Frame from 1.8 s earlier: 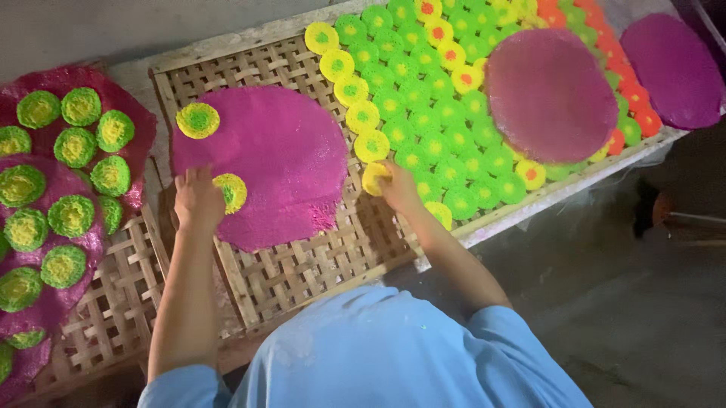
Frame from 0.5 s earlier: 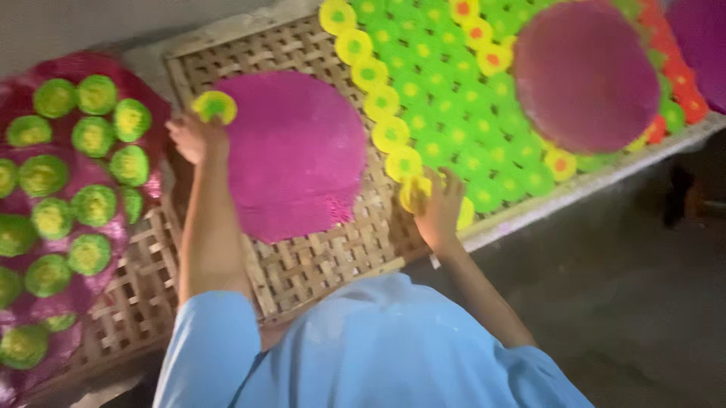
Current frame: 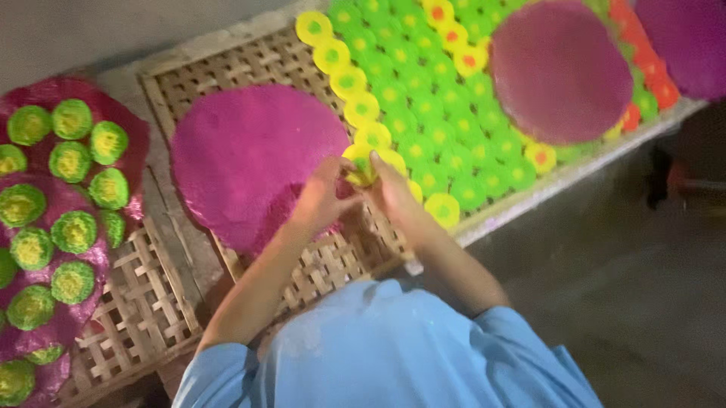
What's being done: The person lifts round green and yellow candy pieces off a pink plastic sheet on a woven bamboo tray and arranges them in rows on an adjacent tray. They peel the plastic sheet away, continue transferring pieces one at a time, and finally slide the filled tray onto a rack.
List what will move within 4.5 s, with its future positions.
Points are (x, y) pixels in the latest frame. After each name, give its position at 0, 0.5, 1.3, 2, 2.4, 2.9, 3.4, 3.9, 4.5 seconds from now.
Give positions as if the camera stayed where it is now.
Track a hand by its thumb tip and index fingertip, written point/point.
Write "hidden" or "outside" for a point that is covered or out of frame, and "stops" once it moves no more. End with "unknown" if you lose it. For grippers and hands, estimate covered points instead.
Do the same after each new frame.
round magenta plastic sheet: (259, 165) (257, 165) (402, 129) (553, 74) stops
round magenta plastic sheet: (36, 258) (36, 258) (36, 258) (36, 258) (36, 258) (33, 252) outside (121, 202) (229, 207)
yellow candy with green center: (360, 164) (410, 238) (419, 227) (419, 227) (419, 227) (419, 227) (419, 227) (419, 227) hidden
green candy with yellow center: hidden hidden hidden hidden (15, 206) (15, 206) hidden hidden (260, 165)
green candy with yellow center: hidden hidden hidden hidden outside outside outside (90, 180) (221, 146)
green candy with yellow center: hidden hidden hidden hidden outside outside outside (47, 205) (178, 156)
green candy with yellow center: hidden hidden hidden hidden outside outside outside (76, 238) (198, 197)
left hand: (357, 191)/(347, 166) (345, 210)/(328, 179) (379, 224)/(371, 190) (203, 215)/(171, 206) (138, 199)/(97, 179) (108, 225)/(78, 208) outside (157, 207)/(167, 177) (205, 173)/(195, 154)
right hand: (373, 157)/(357, 159) (415, 234)/(414, 220) (465, 88)/(457, 92) (564, 109)/(605, 107) (361, 202)/(366, 180) (268, 254)/(260, 238) (302, 247)/(297, 235) (320, 213)/(319, 206) (268, 183)/(262, 166)

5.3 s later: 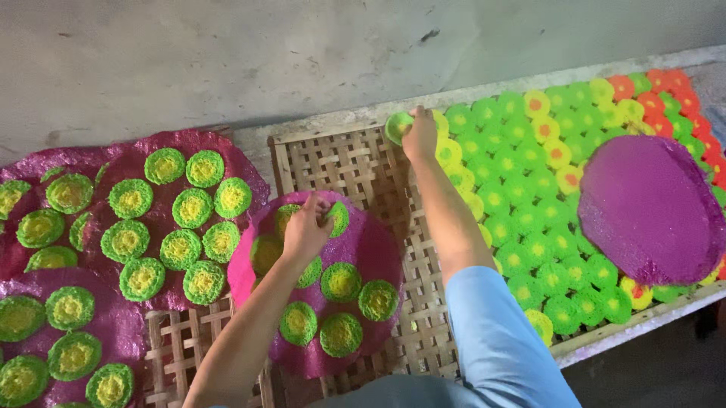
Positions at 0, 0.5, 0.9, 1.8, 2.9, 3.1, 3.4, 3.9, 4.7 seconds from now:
green candy with yellow center: (335, 219) (368, 195) (410, 155) stops
green candy with yellow center: (289, 221) (289, 221) (293, 221) (409, 191) (426, 181) stops
green candy with yellow center: (341, 282) (341, 282) (341, 282) (346, 281) (431, 210) stops
green candy with yellow center: (306, 270) (306, 270) (306, 270) (306, 270) (305, 263) (308, 266) (382, 282) (443, 239) (445, 239)
green candy with yellow center: (378, 300) (378, 300) (378, 300) (378, 300) (378, 300) (378, 300) (378, 300) (382, 297) (443, 270)
left hand: (332, 219)/(324, 207) (351, 205)/(344, 190) (294, 224)/(282, 200) (346, 283)/(345, 252) (296, 253)/(294, 231) (302, 266)/(297, 252) (383, 300)/(379, 282) (375, 300)/(367, 270) (336, 334)/(328, 306)
right hand: (406, 119)/(409, 101) (374, 185)/(370, 180) (413, 150)/(419, 130) (405, 188)/(404, 171) (427, 205)/(439, 183) (436, 209)/(445, 184) (395, 260)/(383, 256) (444, 240)/(453, 211) (450, 259)/(454, 242)

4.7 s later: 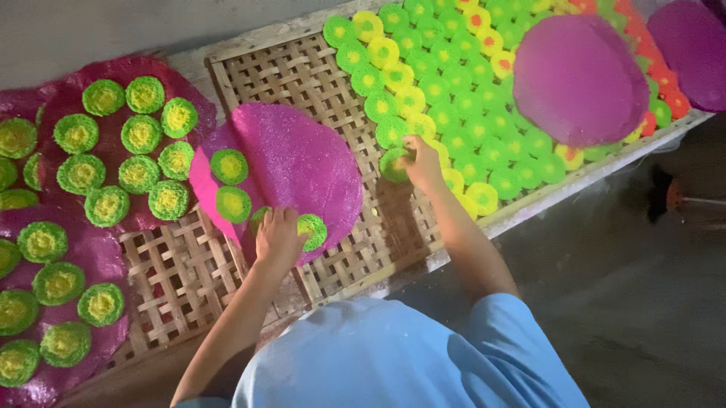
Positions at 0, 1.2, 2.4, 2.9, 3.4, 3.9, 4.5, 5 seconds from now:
round magenta plastic sheet: (278, 185) (278, 185) (287, 192) (282, 197) (288, 204) (289, 166) (288, 184) (305, 166)
green candy with yellow center: (310, 232) (417, 190) stops
green candy with yellow center: (262, 221) (278, 233) (432, 222) stops
green candy with yellow center: (229, 167) (229, 167) (242, 161) (318, 67) (309, 43) stops
green candy with yellow center: (233, 204) (233, 204) (241, 202) (229, 204) (236, 211) (290, 143) (324, 63) (327, 65)
left hand: (307, 237)/(295, 214) (278, 237)/(271, 225) (212, 184)/(219, 179) (215, 197)/(193, 174) (206, 200)/(215, 203) (235, 167)/(241, 166) (212, 200)/(221, 197) (292, 184)/(291, 160)
right hand: (401, 153)/(403, 137) (418, 199)/(427, 176) (306, 193)/(308, 171) (314, 60)/(311, 57) (311, 33)/(314, 7) (290, 134)/(286, 128) (329, 57)/(322, 34) (300, 149)/(306, 140)

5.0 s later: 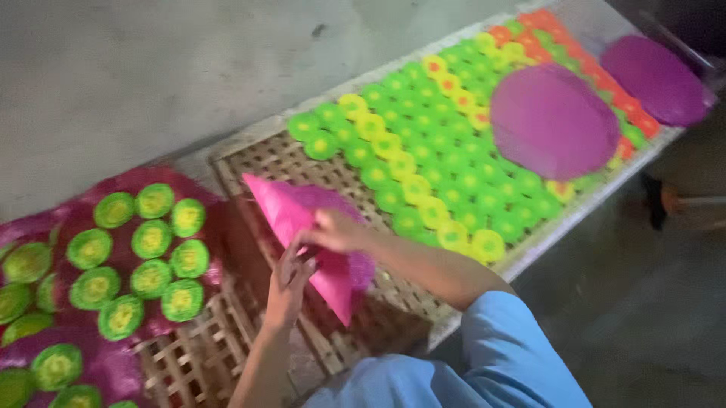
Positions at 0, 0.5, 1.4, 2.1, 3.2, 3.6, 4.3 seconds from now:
round magenta plastic sheet: (312, 241) (546, 80) (551, 128) stops
round dark red plastic sheet: (138, 252) (138, 252) (138, 252) (138, 252) (138, 252) (138, 252) (158, 255)
green candy with yellow center: (183, 299) (183, 299) (186, 295) (250, 269) (332, 166) stops
green candy with yellow center: (187, 218) (187, 218) (187, 218) (187, 218) (236, 207) (343, 190) (344, 186)
green candy with yellow center: (154, 201) (154, 201) (154, 201) (154, 201) (154, 201) (154, 201) (173, 213)
green candy with yellow center: (115, 210) (115, 210) (115, 210) (115, 210) (115, 210) (115, 210) (138, 222)
green candy with yellow center: (151, 239) (151, 239) (151, 239) (151, 239) (151, 239) (151, 239) (167, 250)
green candy with yellow center: (90, 248) (90, 248) (90, 248) (90, 248) (90, 248) (90, 248) (106, 261)
green candy with yellow center: (94, 288) (94, 288) (94, 288) (94, 288) (94, 288) (94, 288) (111, 300)
green candy with yellow center: (120, 317) (120, 317) (120, 317) (120, 317) (120, 317) (120, 317) (127, 332)
left hand: (303, 265)/(299, 240) (266, 314)/(260, 299) (190, 321)/(170, 297) (250, 278)/(237, 265) (241, 220)/(224, 206) (229, 282)/(204, 254) (204, 299)/(206, 290)
right hand: (306, 227)/(310, 216) (585, 107)/(586, 95) (338, 309)/(339, 285) (252, 260)/(246, 264) (270, 201)/(263, 207) (347, 187)/(349, 170) (312, 236)/(310, 224)

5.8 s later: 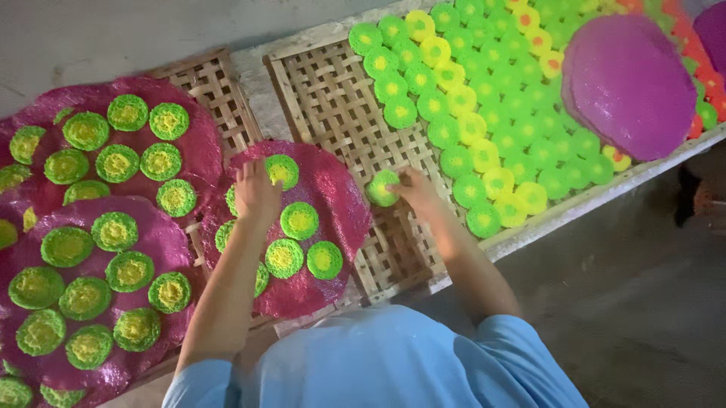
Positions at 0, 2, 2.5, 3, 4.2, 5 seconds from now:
round dark red plastic sheet: (287, 229) (287, 229) (287, 229) (287, 229) (303, 230) (300, 187)
green candy with yellow center: (385, 188) (413, 138) stops
green candy with yellow center: (280, 171) (428, 163) stops
green candy with yellow center: (299, 220) (434, 191) stops
green candy with yellow center: (324, 260) (327, 264) (370, 280) (446, 213) stops
green candy with yellow center: (237, 199) (237, 199) (237, 199) (255, 200) (457, 243) (460, 243)
green candy with yellow center: (229, 237) (229, 237) (229, 237) (229, 237) (229, 237) (279, 178)
green candy with yellow center: (284, 257) (284, 257) (284, 257) (284, 257) (284, 257) (287, 211)
green candy with yellow center: (255, 278) (255, 278) (255, 278) (255, 278) (255, 278) (249, 222)
left hand: (283, 179)/(261, 154) (321, 267)/(321, 245) (357, 267)/(352, 255) (254, 206)/(233, 190) (237, 207)/(233, 198) (221, 175)/(227, 174)
right hand: (390, 175)/(393, 169) (440, 188)/(446, 169) (384, 264)/(375, 252) (450, 212)/(460, 191) (468, 236)/(472, 224) (295, 172)/(291, 166)

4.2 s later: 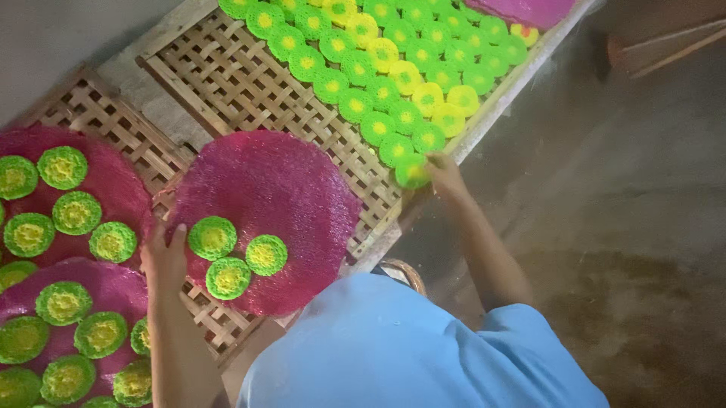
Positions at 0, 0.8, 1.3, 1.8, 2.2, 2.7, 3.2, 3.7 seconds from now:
round dark red plastic sheet: (264, 221) (240, 179) (167, 172) (167, 172) (167, 172) (181, 171) (170, 155) (171, 184)
green candy with yellow center: (212, 238) (213, 177) (200, 20) (212, 19) stops
green candy with yellow center: (265, 255) (235, 208) (195, 200) (196, 201) (243, 89) (237, 42) stops
green candy with yellow center: (228, 278) (196, 230) (107, 212) (107, 212) (107, 212) (107, 212) (201, 138) (244, 60)
left hand: (185, 226)/(178, 220) (151, 200)/(158, 198) (203, 203)/(176, 185) (203, 196)/(191, 199) (171, 224)/(132, 222) (148, 245)/(137, 245) (157, 221)/(157, 214) (145, 260)/(146, 254)
right hand: (421, 161)/(421, 148) (227, 166)/(221, 162) (202, 3)/outside (202, 102)/(205, 103) (237, 87)/(232, 80) (241, 38)/(225, 7) (227, 142)/(223, 135) (264, 60)/(246, 25)

